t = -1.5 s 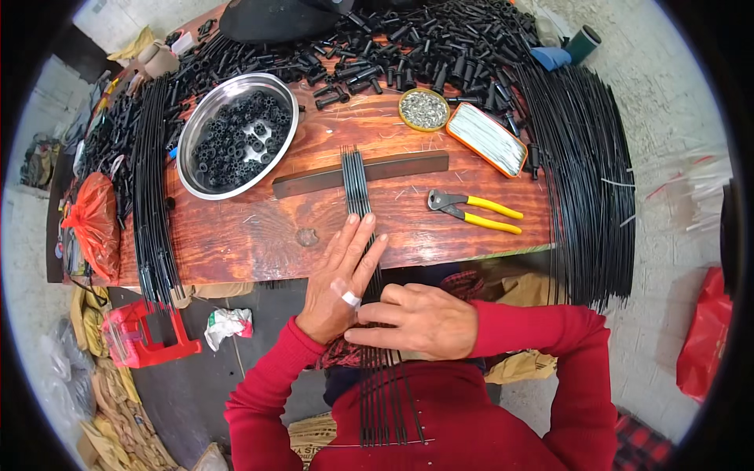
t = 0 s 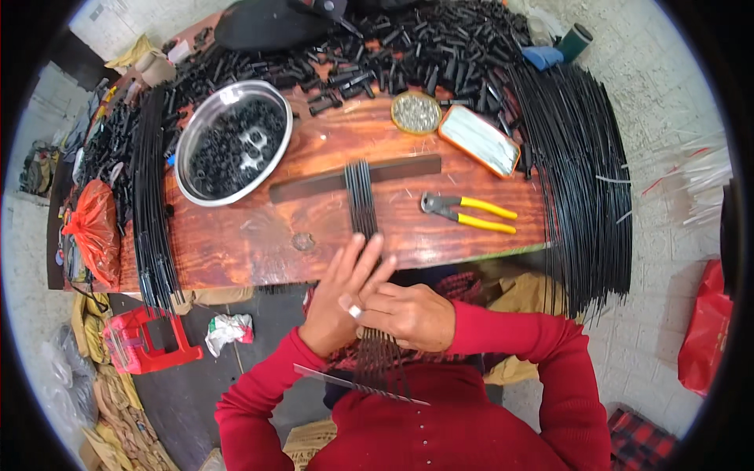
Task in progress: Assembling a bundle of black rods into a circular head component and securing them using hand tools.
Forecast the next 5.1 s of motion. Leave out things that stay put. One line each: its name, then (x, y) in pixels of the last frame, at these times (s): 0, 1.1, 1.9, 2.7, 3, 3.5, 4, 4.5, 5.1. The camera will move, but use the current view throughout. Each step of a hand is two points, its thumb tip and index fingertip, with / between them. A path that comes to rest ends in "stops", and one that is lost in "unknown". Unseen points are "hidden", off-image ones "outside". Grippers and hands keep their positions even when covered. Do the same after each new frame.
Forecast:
bundle of black rods: (372, 288) (376, 276) (387, 273) (380, 276) (378, 274) (378, 272) (385, 282) stops
left hand: (374, 295)/(394, 255) (375, 296)/(398, 258) (371, 288)/(381, 246) (393, 290)/(410, 257) (388, 284)/(399, 251) (389, 283)/(401, 255) (386, 283)/(408, 249) (401, 291)/(412, 250) (404, 293)/(413, 250)
right hand: (379, 329)/(351, 312) (392, 328)/(364, 312) (394, 322)/(374, 311) (387, 323)/(370, 316) (386, 318)/(375, 310) (387, 314)/(372, 304) (421, 197)/(407, 177) (406, 145)/(392, 134) (413, 141)/(389, 132)

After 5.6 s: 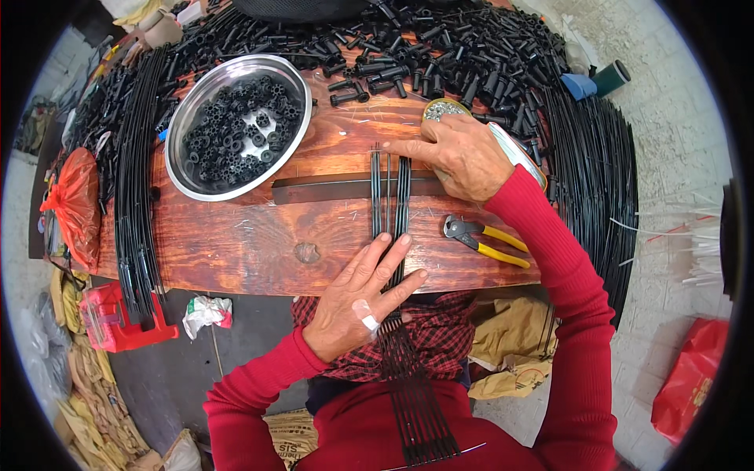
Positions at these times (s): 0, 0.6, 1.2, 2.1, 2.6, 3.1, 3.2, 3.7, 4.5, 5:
bundle of black rods: (394, 309) (394, 309) (393, 309) (390, 298) (389, 290) (386, 274) (388, 282) (386, 310) (383, 330) (385, 330)
left hand: (408, 316)/(426, 274) (405, 312)/(422, 270) (404, 314)/(419, 269) (406, 304)/(412, 253) (392, 289)/(409, 244) (392, 289)/(411, 248) (391, 294)/(411, 253) (390, 324)/(411, 287) (395, 328)/(414, 289) (405, 339)/(414, 292)
right hand: (431, 154)/(396, 141) (440, 152)/(399, 141) (424, 153)/(395, 139) (430, 188)/(408, 157) (396, 339)/(367, 332) (393, 336)/(372, 332) (395, 338)/(370, 336) (385, 366)/(368, 362) (422, 343)/(406, 333) (501, 155)/(503, 151)

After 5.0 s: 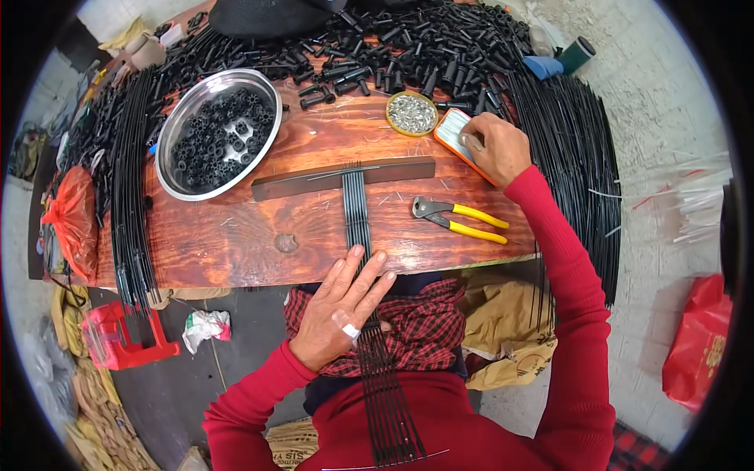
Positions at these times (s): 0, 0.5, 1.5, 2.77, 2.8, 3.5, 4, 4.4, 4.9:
thin silver wire: hidden (480, 132) (478, 137) (379, 162) (379, 162) (367, 165) (357, 169) (352, 169) (347, 171)
right hand: (468, 139)/(469, 136) (478, 134)/(479, 131) (473, 137)/(476, 134) (386, 159)/(382, 156) (385, 159)/(381, 156) (379, 161)/(374, 160) (375, 161)/(370, 158) (369, 159)/(356, 156) (371, 160)/(356, 156)

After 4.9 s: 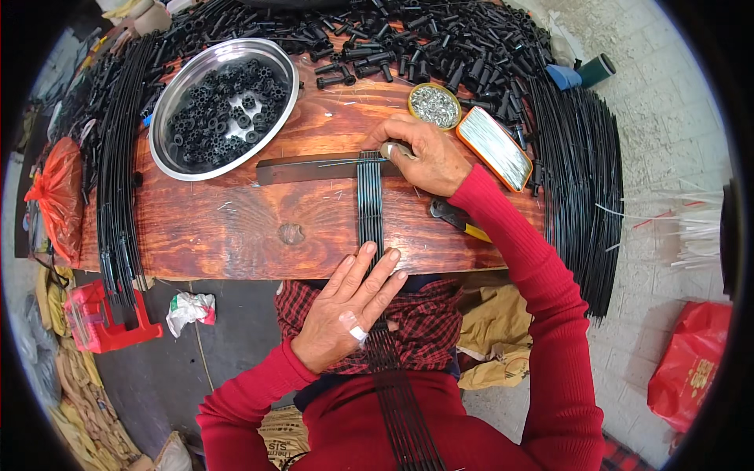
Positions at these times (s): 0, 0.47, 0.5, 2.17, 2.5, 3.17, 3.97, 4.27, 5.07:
bundle of black rods: (377, 320) hidden hidden (371, 291) (369, 294) (370, 290) (372, 263) (393, 187) (406, 306)
thin silver wire: (360, 159) (358, 159) (358, 159) (373, 166) (368, 163) (373, 168) hidden hidden (370, 400)
right hand: (388, 149)/(372, 144) (385, 149)/(370, 144) (385, 149)/(370, 144) (431, 169)/(425, 153) (412, 159)/(405, 149) (384, 348)/(354, 338) (367, 360)/(368, 344) (415, 367)/(410, 333) (458, 172)/(451, 179)

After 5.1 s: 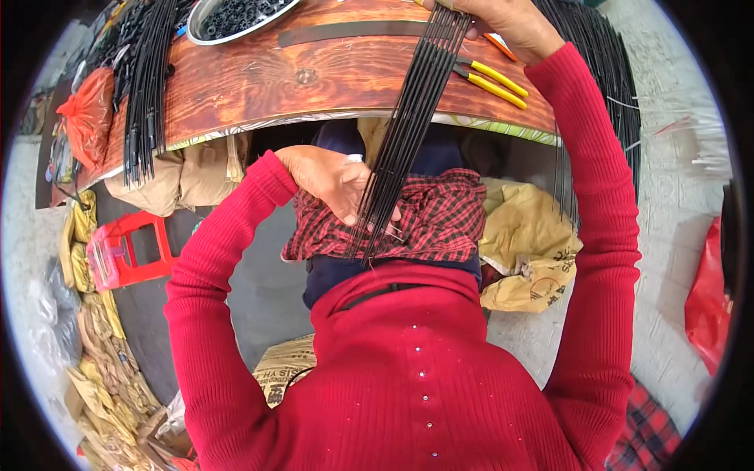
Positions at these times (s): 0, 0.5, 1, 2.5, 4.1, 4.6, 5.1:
bundle of black rods: (410, 118) (423, 125) (431, 194) (425, 214) (421, 70) (415, 52) (411, 59)
thin silver wire: (375, 239) (365, 248) (342, 259) (359, 221) (422, 11) hidden hidden
left hand: (353, 232)/(396, 220) (373, 250)/(381, 244) (348, 266)/(356, 260) (342, 180)/(367, 172) (380, 161)/(391, 143) (443, 8)/(451, 16) (433, 7)/(445, 16)
right hand: outside/(437, 8) (475, 12)/(467, 29) (412, 204)/(400, 176) (426, 219)/(442, 230) (422, 92)/(400, 101) (409, 81)/(390, 88) (434, 97)/(424, 102)

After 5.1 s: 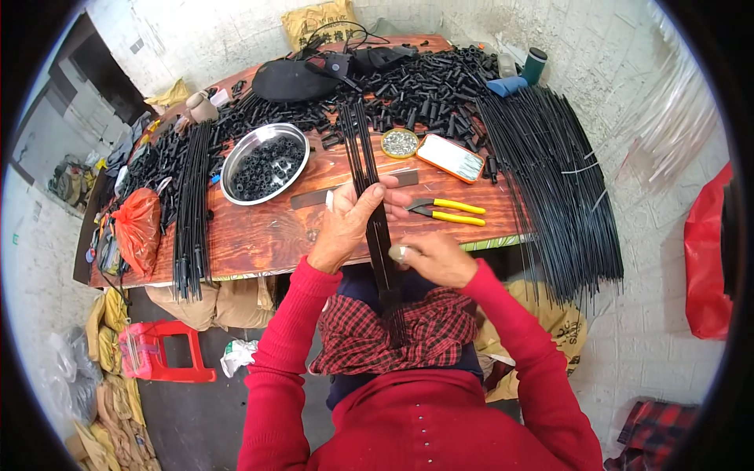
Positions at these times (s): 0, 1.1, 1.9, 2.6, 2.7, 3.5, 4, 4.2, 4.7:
bundle of black rods: (376, 224) (397, 228) (428, 381) stops
left hand: (381, 182)/(395, 180) (369, 169)/(407, 176) (407, 262)/(421, 261) (359, 244)/(375, 241) (365, 247)/(373, 246) (376, 253)/(375, 249) (374, 254)/(371, 253) (373, 253)/(371, 253) (383, 259)/(383, 256)
right hand: (401, 243)/(398, 246) (382, 166)/(381, 158) (430, 299)/(427, 291) (392, 279)/(381, 290) (393, 279)/(380, 289) (399, 273)/(388, 282) (400, 274)/(392, 277) (400, 275)/(392, 276) (396, 279)/(393, 281)

